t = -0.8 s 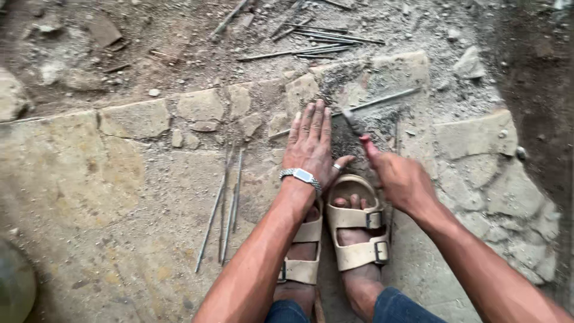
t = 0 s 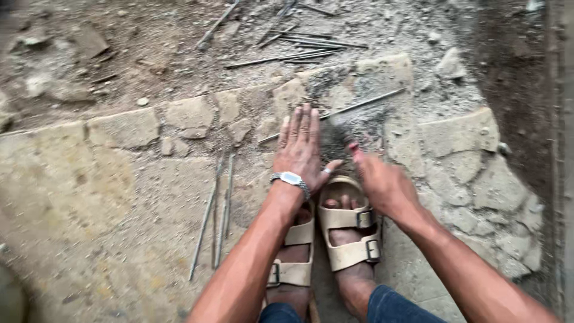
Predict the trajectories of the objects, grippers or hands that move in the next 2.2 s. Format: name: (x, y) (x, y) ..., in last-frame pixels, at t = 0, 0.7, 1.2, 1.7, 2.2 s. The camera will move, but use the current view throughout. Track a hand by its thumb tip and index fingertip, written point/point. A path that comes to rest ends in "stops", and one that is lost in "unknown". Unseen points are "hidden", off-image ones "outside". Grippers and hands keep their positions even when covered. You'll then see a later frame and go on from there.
small hammer with red handle: (352, 146) (387, 136) (393, 119) (398, 123) (371, 140)
left hand: (341, 164)/(312, 108) (336, 164)/(314, 112) (344, 166)/(316, 119) stops
right hand: (366, 154)/(368, 161) (395, 145)/(394, 170) (399, 126)/(391, 151) (399, 133)/(392, 153) (386, 146)/(392, 170)

